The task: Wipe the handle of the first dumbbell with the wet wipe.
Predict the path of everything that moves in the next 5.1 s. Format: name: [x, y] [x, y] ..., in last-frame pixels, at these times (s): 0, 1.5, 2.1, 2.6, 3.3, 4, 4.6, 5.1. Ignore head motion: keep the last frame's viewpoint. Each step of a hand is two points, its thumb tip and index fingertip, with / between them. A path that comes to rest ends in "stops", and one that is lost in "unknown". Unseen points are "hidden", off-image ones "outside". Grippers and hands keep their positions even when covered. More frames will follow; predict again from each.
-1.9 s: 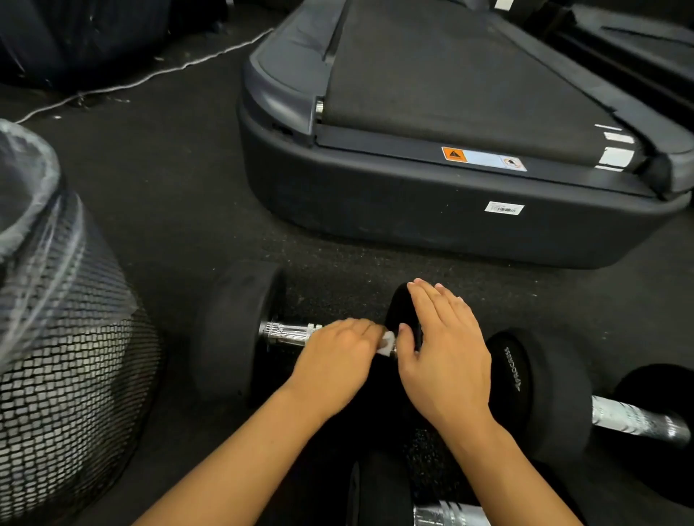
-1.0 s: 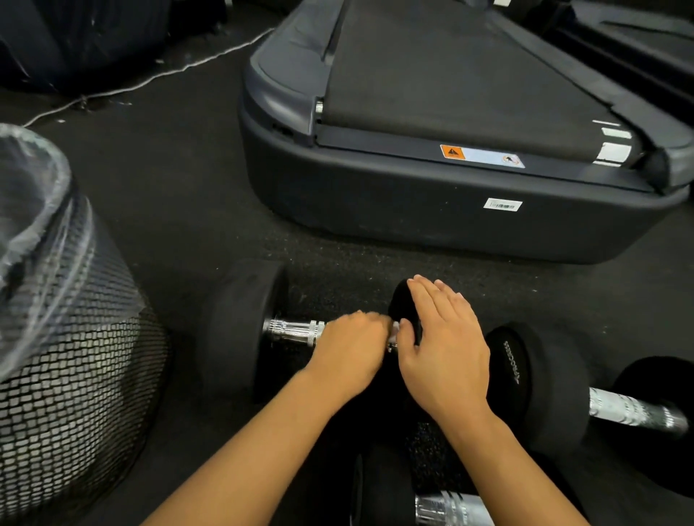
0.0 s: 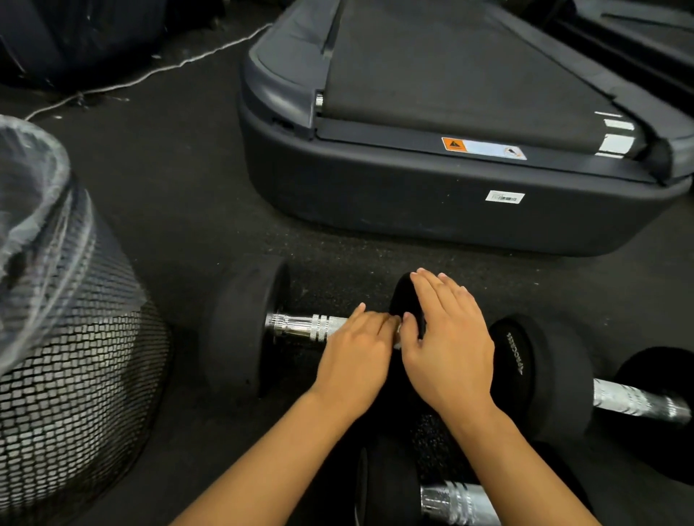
white wet wipe: hidden [393, 327] [391, 326] [394, 345] [372, 340] [394, 332] [389, 339] [388, 340]
left hand: [391, 341]/[395, 335] [383, 330]/[385, 332] [392, 310]/[381, 319] [392, 343]/[394, 325] [359, 339]/[369, 318] [390, 326]/[386, 330] [388, 347]/[388, 328] [391, 348]/[389, 328]

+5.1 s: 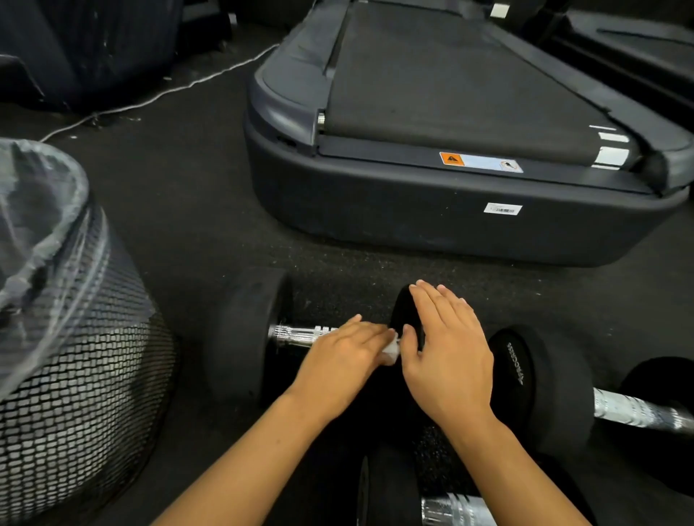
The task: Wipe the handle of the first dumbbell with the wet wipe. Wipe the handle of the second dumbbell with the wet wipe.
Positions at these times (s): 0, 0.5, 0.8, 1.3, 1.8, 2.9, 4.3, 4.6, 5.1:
white wet wipe: [389, 350] [389, 350] [377, 370] [480, 499] [443, 502] [428, 502] [416, 510] [416, 505] [433, 494]
left hand: [392, 359]/[390, 339] [375, 360]/[387, 330] [390, 380]/[392, 314] outside/[434, 450] outside/[431, 464] outside/[431, 461] outside/[432, 460] outside/[434, 461] outside/[434, 463]
right hand: [409, 326]/[415, 287] [404, 319]/[411, 284] [391, 389]/[394, 354] [491, 507]/[488, 480] [465, 521]/[435, 472] [432, 493]/[418, 489] outside/[421, 488] outside/[422, 479] [443, 498]/[438, 497]

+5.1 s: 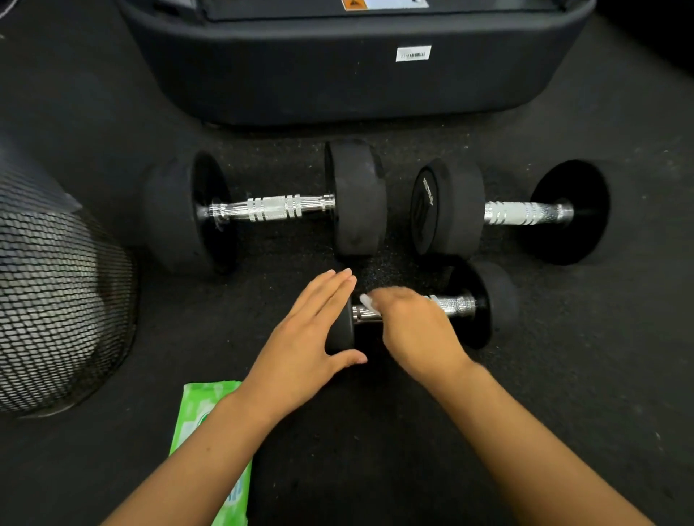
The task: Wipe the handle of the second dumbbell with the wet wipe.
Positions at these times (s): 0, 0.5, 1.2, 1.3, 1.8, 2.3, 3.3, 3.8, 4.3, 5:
white wet wipe: [369, 303] [372, 305] [361, 311] [371, 304] [406, 317] [421, 273] [397, 304] [425, 309] [429, 309] [420, 301]
left hand: [368, 356]/[356, 270] [367, 348]/[352, 274] [371, 350]/[358, 263] [373, 352]/[359, 263] [407, 332]/[398, 265] [406, 273]/[404, 264] [395, 326]/[400, 301] [411, 324]/[419, 300] [412, 318]/[422, 294] [406, 329]/[418, 306]
right hand: [375, 302]/[374, 304] [372, 294]/[373, 302] [365, 315]/[356, 311] [373, 304]/[376, 317] [420, 319]/[415, 320] [458, 294]/[474, 245] [473, 297]/[483, 254] [474, 297]/[482, 258] stops

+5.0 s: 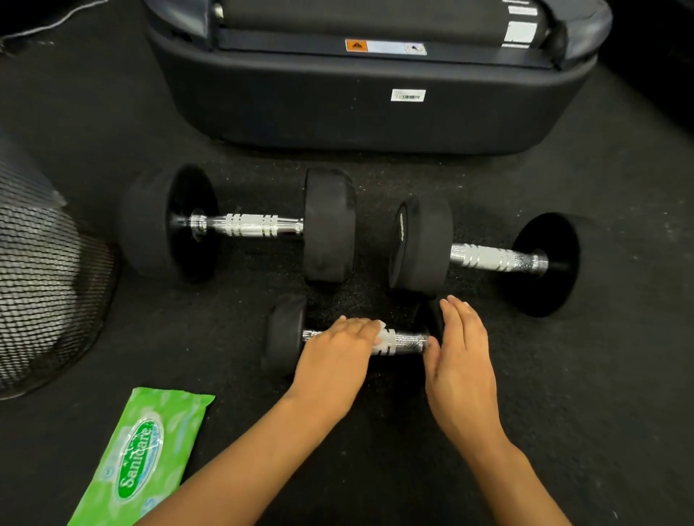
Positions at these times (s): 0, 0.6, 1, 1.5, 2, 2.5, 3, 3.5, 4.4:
white wet wipe: [380, 335] [379, 335] [390, 332] [380, 339] [388, 337] [392, 339] [396, 341] [382, 349] [386, 338]
left hand: [360, 362]/[377, 340] [361, 324]/[372, 310] [365, 331]/[377, 319] [370, 337]/[376, 327] [369, 334]/[380, 319] [377, 333]/[384, 321] [381, 339]/[384, 328] [357, 365]/[375, 349] [365, 356]/[367, 341]

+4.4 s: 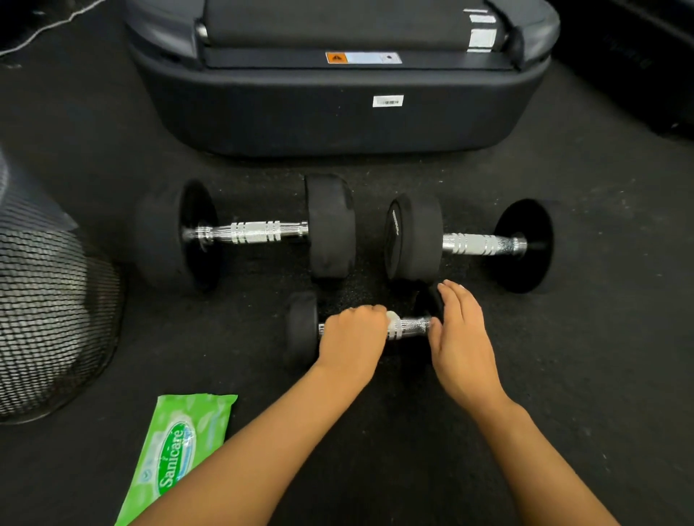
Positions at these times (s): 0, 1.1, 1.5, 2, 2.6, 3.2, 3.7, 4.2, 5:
white wet wipe: [393, 323] [392, 324] [387, 329] [394, 325] [353, 329] [342, 320] [333, 329] [334, 324] [339, 336]
left hand: [374, 342]/[376, 328] [383, 321]/[390, 295] [371, 368]/[376, 335] [386, 323]/[395, 279] [339, 366]/[326, 286] stops
right hand: [432, 318]/[441, 283] [433, 316]/[433, 288] [433, 316]/[432, 289] [393, 343]/[393, 322] [360, 334]/[351, 313] [353, 326]/[343, 326] [341, 331]/[330, 327] [338, 317]/[340, 329] [351, 346]/[339, 320]

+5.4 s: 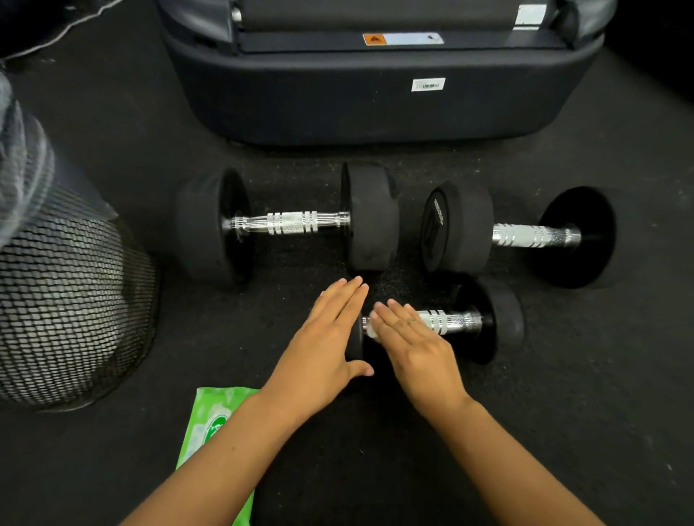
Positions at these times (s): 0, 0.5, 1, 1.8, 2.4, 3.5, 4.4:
white wet wipe: [372, 329] [381, 320] [401, 321] [381, 326] [374, 328] [432, 332] [460, 323]
left hand: [377, 364]/[368, 275] [378, 365]/[370, 275] [378, 362]/[368, 273] [379, 364]/[369, 277] [377, 365]/[369, 277] [422, 331]/[430, 292] [457, 324]/[453, 320]
right hand: [380, 338]/[374, 312] [392, 320]/[378, 317] [422, 330]/[399, 315] [399, 340]/[384, 315] [394, 339]/[376, 320] [478, 315]/[492, 273] [475, 326]/[489, 280]

